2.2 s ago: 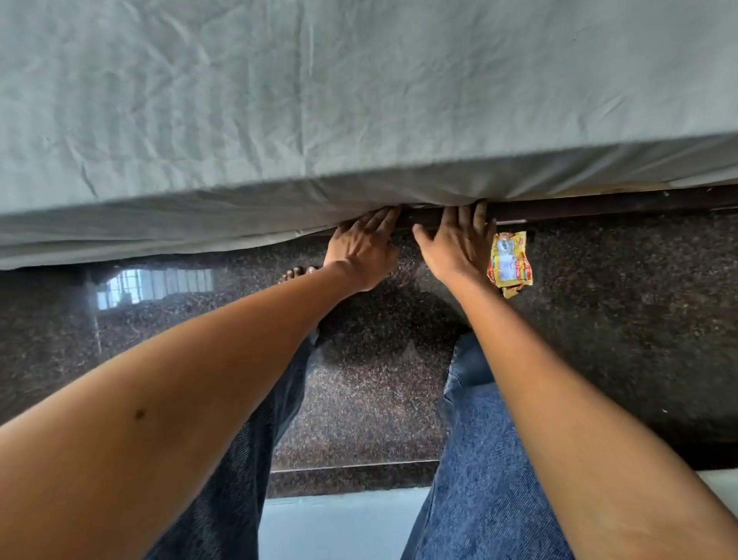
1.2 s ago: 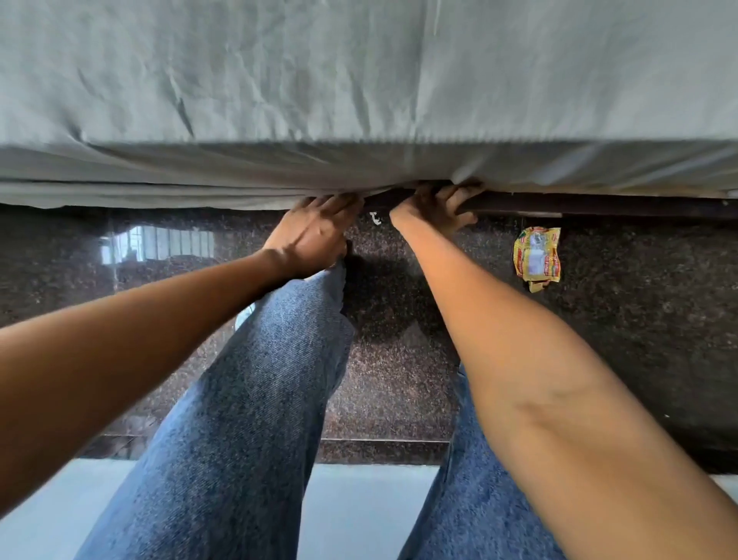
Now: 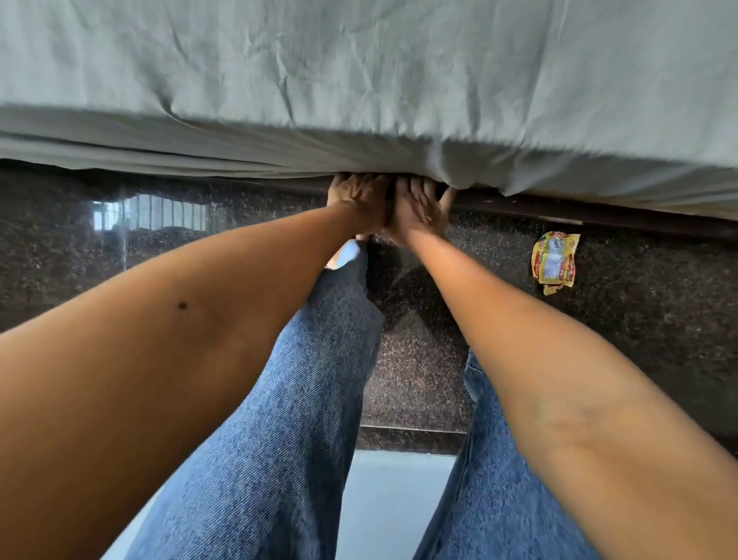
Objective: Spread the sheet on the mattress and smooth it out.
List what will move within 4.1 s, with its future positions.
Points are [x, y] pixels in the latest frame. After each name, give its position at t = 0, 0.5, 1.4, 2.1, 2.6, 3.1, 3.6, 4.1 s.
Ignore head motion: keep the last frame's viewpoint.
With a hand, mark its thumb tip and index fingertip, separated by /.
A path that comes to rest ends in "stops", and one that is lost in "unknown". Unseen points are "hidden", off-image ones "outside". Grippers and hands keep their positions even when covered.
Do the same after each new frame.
grey striped bed sheet: [369, 92] [326, 55] [217, 35] [235, 65] [215, 74] [209, 84] [212, 89] [116, 78]
left hand: [379, 204]/[381, 183] [254, 204]/[284, 164] [214, 194]/[252, 163] [213, 201]/[238, 162] [234, 179]/[234, 159] [203, 192]/[221, 170] [151, 164]/[169, 151] [47, 157]/[85, 148]
right hand: [378, 215]/[401, 180] [372, 233]/[393, 182] [279, 221]/[295, 179] [234, 213]/[279, 170] [244, 202]/[269, 168] [240, 193]/[275, 168] [196, 160]/[258, 173] [191, 168]/[174, 167]

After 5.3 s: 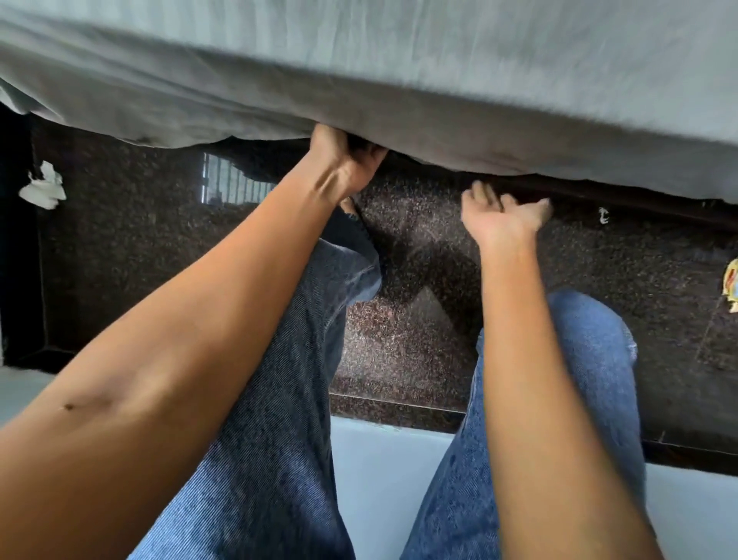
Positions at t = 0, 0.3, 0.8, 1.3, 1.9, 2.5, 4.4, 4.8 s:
grey striped bed sheet: hidden hidden hidden [346, 65] [361, 68] [372, 65] [248, 29] [255, 22]

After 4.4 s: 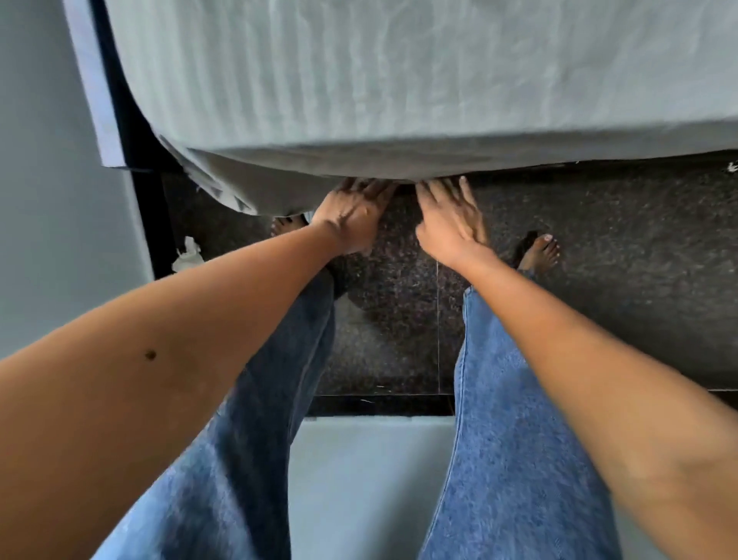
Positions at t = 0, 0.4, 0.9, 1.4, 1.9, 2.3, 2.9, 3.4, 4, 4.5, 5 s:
grey striped bed sheet: [415, 87] [423, 79] [404, 102] [406, 80] [445, 15] [444, 26] [419, 34] outside outside outside outside
left hand: [379, 217]/[392, 176] [342, 217]/[365, 174] [365, 211]/[383, 177] [354, 209]/[365, 163] [387, 188]/[371, 167] [332, 210]/[356, 180] [238, 169]/[256, 152] [222, 158]/[229, 149] [268, 208]/[261, 181] [300, 241]/[284, 216] [282, 253]/[278, 231]
right hand: [424, 221]/[422, 175] [417, 213]/[429, 167] [408, 203]/[425, 163] [405, 196]/[422, 166] [410, 201]/[419, 186] [415, 206]/[423, 175] [430, 166]/[397, 165] [307, 186]/[294, 176] [304, 221]/[286, 185] [323, 209]/[314, 196] [277, 210]/[266, 195]

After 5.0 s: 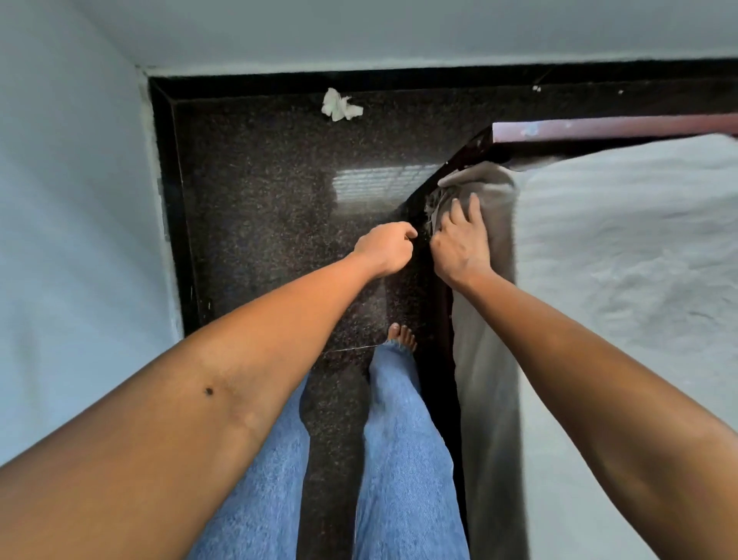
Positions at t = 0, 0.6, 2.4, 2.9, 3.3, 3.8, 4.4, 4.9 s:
grey striped bed sheet: [617, 312] [619, 320] hidden [592, 301] [585, 321] [594, 306] [601, 290] [602, 290]
left hand: [401, 242]/[413, 235] [424, 269]/[432, 263] unknown
right hand: [439, 241]/[443, 226] [441, 226]/[439, 205] unknown

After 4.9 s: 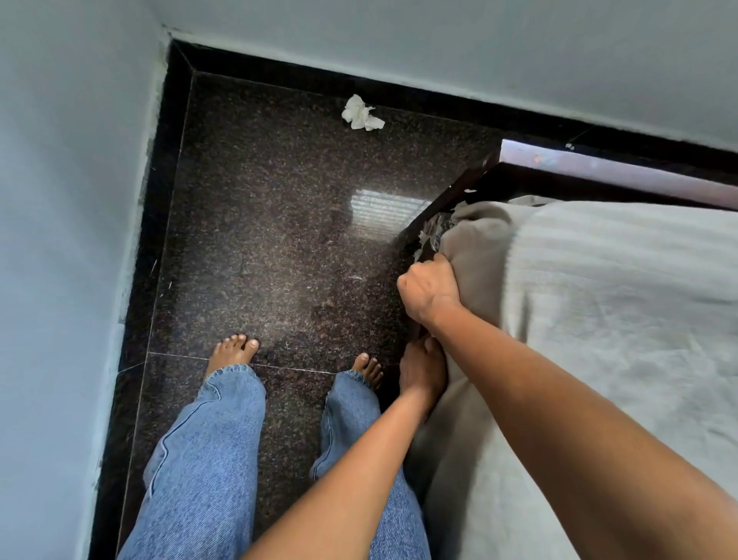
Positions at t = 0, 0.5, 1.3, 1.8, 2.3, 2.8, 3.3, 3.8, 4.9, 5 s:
grey striped bed sheet: [600, 375] [595, 397] outside outside outside outside outside outside outside outside
left hand: [261, 370]/[257, 354] [362, 312]/[354, 300] unknown
right hand: [411, 280]/[410, 290] [409, 257]/[412, 270] unknown

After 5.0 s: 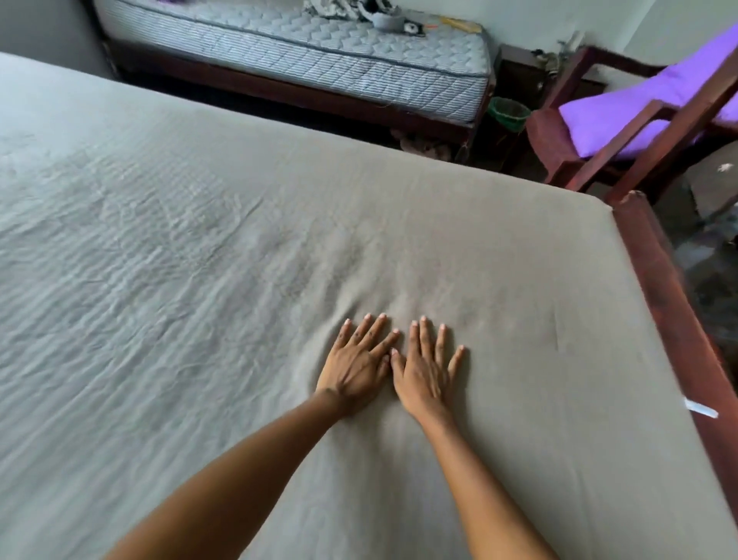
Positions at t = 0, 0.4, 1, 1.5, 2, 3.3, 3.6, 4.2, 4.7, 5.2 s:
grey striped bed sheet: [334, 323] [194, 301] [119, 268] [119, 262] [2, 250] outside outside outside outside outside
left hand: [392, 355]/[399, 323] [192, 364]/[199, 333] outside [137, 310]/[146, 286] outside outside/[36, 218] outside outside outside outside
right hand: [391, 355]/[404, 343] [211, 377]/[237, 355] outside/[14, 404] [230, 296]/[257, 268] outside [97, 241]/[139, 224] outside/[37, 212] outside outside outside

